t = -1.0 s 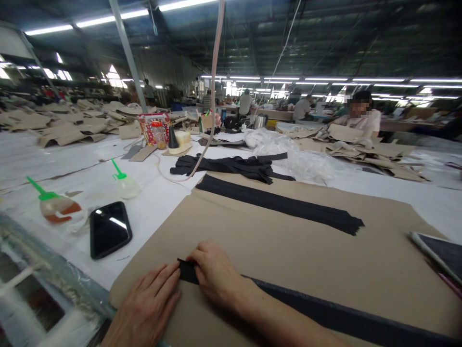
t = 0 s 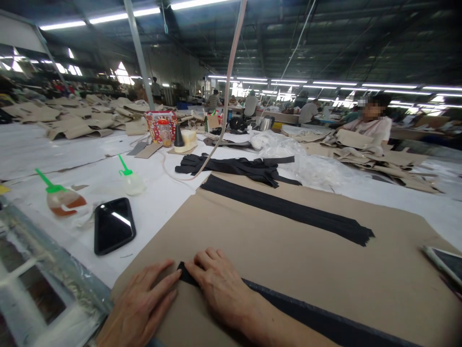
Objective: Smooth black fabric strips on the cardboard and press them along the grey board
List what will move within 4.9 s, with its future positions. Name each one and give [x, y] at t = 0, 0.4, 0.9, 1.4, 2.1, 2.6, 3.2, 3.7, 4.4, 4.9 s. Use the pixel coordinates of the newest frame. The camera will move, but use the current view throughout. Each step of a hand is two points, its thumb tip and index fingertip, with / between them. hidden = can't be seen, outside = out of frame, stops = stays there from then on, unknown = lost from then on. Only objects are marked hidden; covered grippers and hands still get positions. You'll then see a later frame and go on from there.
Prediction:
black fabric strip: [282, 304] [279, 303] [292, 307] [301, 309] [305, 311] [311, 317] [315, 322] [337, 332] [333, 333] [344, 338]
left hand: [171, 292]/[181, 271] [171, 291]/[180, 270] [170, 288]/[187, 273] [175, 279]/[199, 266] [174, 279]/[207, 270] [172, 281]/[209, 271] [169, 283]/[200, 271] unknown
right hand: [197, 277]/[185, 270] [195, 277]/[183, 269] [210, 274]/[204, 276] [212, 283]/[209, 280] [234, 292]/[229, 289] [260, 302]/[253, 299] [306, 321]/[296, 321] [334, 337]/[331, 341] outside outside

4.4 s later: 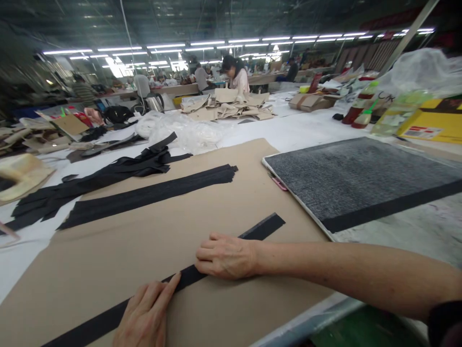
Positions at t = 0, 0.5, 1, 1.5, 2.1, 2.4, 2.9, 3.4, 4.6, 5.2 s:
black fabric strip: [193, 274] [203, 269] [214, 264] [227, 258] [227, 260] [229, 258] [223, 264] [212, 269] [212, 274] [224, 268]
left hand: [160, 304]/[181, 273] [160, 299]/[186, 269] [170, 292]/[199, 262] unknown
right hand: [205, 269]/[209, 269] [224, 259]/[227, 260] [242, 251]/[244, 252] [261, 242]/[256, 243] [267, 238]/[261, 238] [271, 238]/[262, 238] [258, 245]/[258, 237] [253, 235]/[255, 237] [251, 257]/[246, 252] [258, 257]/[258, 256]

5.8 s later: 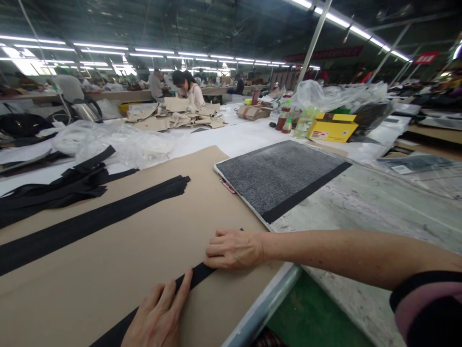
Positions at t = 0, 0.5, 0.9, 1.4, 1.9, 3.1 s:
black fabric strip: [177, 289] [184, 284] [188, 282] [196, 277] [203, 271] [163, 305]
left hand: [162, 306]/[190, 271] [166, 299]/[193, 273] [184, 289]/[205, 265] [190, 284]/[211, 258] [193, 282]/[215, 256] [194, 294]/[208, 265]
right hand: [214, 265]/[214, 263] [224, 259]/[222, 257] [226, 258]/[223, 256] [238, 249]/[235, 247] [246, 243]/[243, 240] [238, 259]/[215, 250]

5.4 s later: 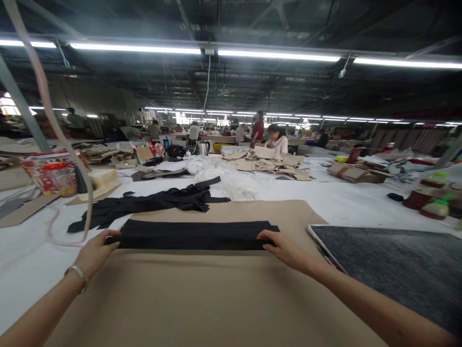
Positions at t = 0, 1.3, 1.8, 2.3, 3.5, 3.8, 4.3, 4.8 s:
black fabric strip: [189, 242] [186, 234] [222, 225] stops
right hand: [267, 245]/[258, 241] [239, 237]/[225, 227] [285, 265]/[275, 258] outside outside unknown

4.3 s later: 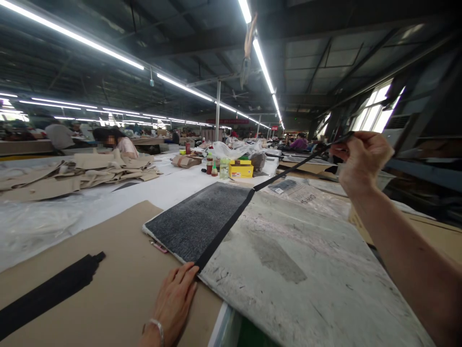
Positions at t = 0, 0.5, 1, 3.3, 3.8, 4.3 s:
black fabric strip: [282, 174] [277, 161] [225, 209] outside outside outside
left hand: [193, 282]/[199, 269] [192, 283]/[200, 269] [151, 289]/[160, 278] unknown
right hand: [349, 135]/[353, 132] [314, 111]/[316, 108] [181, 208]/[182, 209] [117, 306]/[108, 315] unknown

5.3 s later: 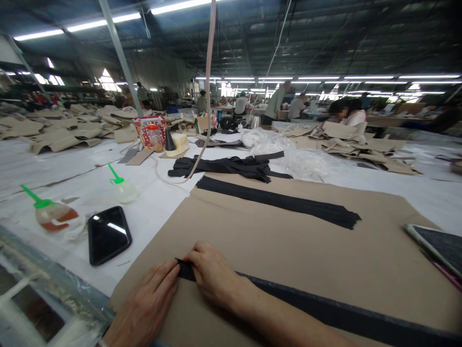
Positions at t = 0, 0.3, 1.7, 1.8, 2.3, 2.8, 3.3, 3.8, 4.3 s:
black fabric strip: [285, 296] [283, 294] [287, 295] [288, 294] [296, 298] [301, 298] [307, 303] [313, 308] [307, 306]
left hand: [172, 288]/[184, 267] [173, 288]/[183, 267] [163, 283]/[181, 268] [163, 283]/[181, 268] [173, 275]/[193, 260] [172, 277]/[200, 265] [170, 278]/[202, 265] [194, 276]/[217, 264] [232, 302]/[251, 284]
right hand: [194, 265]/[182, 267] [195, 270]/[183, 270] [199, 268]/[192, 266] [200, 270]/[197, 272] [206, 276]/[203, 275] [220, 281]/[216, 278] [246, 289]/[241, 289] [265, 296]/[261, 297] [282, 303]/[283, 307]

